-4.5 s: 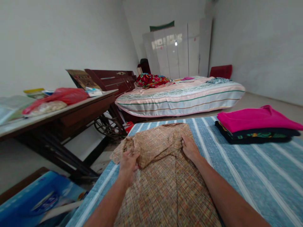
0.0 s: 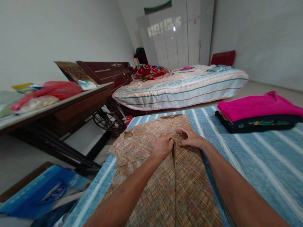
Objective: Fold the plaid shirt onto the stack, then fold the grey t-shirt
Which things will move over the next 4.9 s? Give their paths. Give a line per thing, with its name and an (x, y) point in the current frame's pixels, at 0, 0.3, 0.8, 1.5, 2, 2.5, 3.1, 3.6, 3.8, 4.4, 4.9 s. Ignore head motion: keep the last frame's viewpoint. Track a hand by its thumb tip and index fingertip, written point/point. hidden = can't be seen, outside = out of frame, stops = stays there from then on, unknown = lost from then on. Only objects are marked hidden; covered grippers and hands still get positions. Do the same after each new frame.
brown plaid shirt: (161, 172) (162, 174) (154, 164) (151, 168) (156, 174) (156, 172) (159, 170) (163, 180) (164, 181) (151, 165) (152, 163)
left hand: (171, 140)/(173, 143) (175, 144)/(177, 148) (178, 154)/(180, 155) (176, 158)/(176, 157) (125, 168)/(129, 165) (114, 169)/(117, 171) (129, 179)/(135, 177) (166, 158)/(167, 157) (169, 158)/(169, 159) (177, 165)/(181, 160) (181, 160)/(183, 161)
right hand: (179, 144)/(176, 130) (178, 149)/(175, 132) (180, 143)/(176, 132) (180, 151)/(176, 135) (180, 151)/(176, 135) (181, 151)/(176, 135) (181, 151)/(176, 135) (181, 151)/(175, 134) (178, 149)/(176, 134) (180, 151)/(175, 133) (180, 151)/(175, 133)

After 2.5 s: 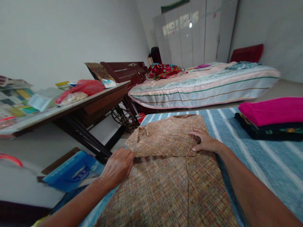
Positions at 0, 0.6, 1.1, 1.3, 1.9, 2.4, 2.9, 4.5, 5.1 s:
brown plaid shirt: (168, 167) (170, 166) (174, 176) (175, 177) (163, 160) (164, 158) (174, 174) (172, 167) (163, 179)
left hand: (131, 159)/(132, 161) (143, 170)/(148, 169) (179, 156)/(180, 155) (182, 156)/(181, 156) (189, 164)/(194, 160) (194, 159)/(196, 160) (190, 147)/(192, 150) (183, 133)/(184, 128) (127, 171)/(128, 164)
right hand: (193, 150)/(188, 134) (194, 150)/(188, 133) (193, 151)/(188, 133) (191, 148)/(188, 133) (192, 150)/(188, 132) (193, 150)/(188, 131) (195, 131)/(192, 127) (184, 144)/(189, 150) (181, 151)/(190, 156)

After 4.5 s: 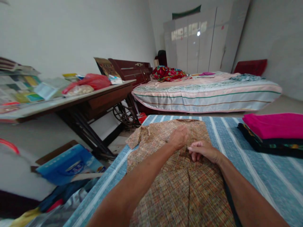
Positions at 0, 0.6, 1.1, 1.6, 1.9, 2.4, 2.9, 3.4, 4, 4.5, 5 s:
brown plaid shirt: (173, 172) (163, 183) (161, 182) (164, 183) (165, 181) (162, 180) (165, 178) (163, 177) (163, 173) (167, 171) (165, 171)
left hand: (186, 137)/(187, 132) (126, 170)/(127, 163) (137, 163)/(137, 161) (138, 156)/(136, 158) (136, 149)/(134, 151) (138, 159)/(138, 156) unknown
right hand: (188, 148)/(192, 155) (183, 155)/(191, 162) unknown

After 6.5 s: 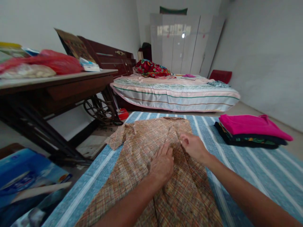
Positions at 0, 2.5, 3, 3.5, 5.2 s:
brown plaid shirt: (149, 167) (164, 168) (163, 175) (149, 190) outside
left hand: (171, 159)/(172, 149) (185, 132)/(179, 126) (186, 139)/(181, 132) (182, 181)/(175, 162) unknown

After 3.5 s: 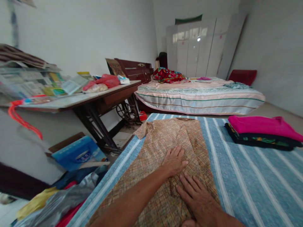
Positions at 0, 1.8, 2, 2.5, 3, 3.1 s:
brown plaid shirt: (163, 165) (172, 166) stops
right hand: outside/(176, 188) (230, 211)/(228, 198) (229, 212)/(227, 200) stops

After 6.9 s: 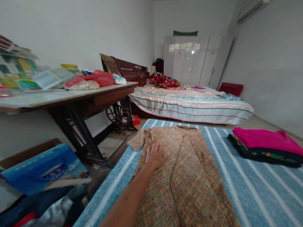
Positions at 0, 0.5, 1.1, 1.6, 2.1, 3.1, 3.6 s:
brown plaid shirt: (174, 177) (178, 171) (183, 172) (186, 172) (184, 171) (178, 172) (179, 172)

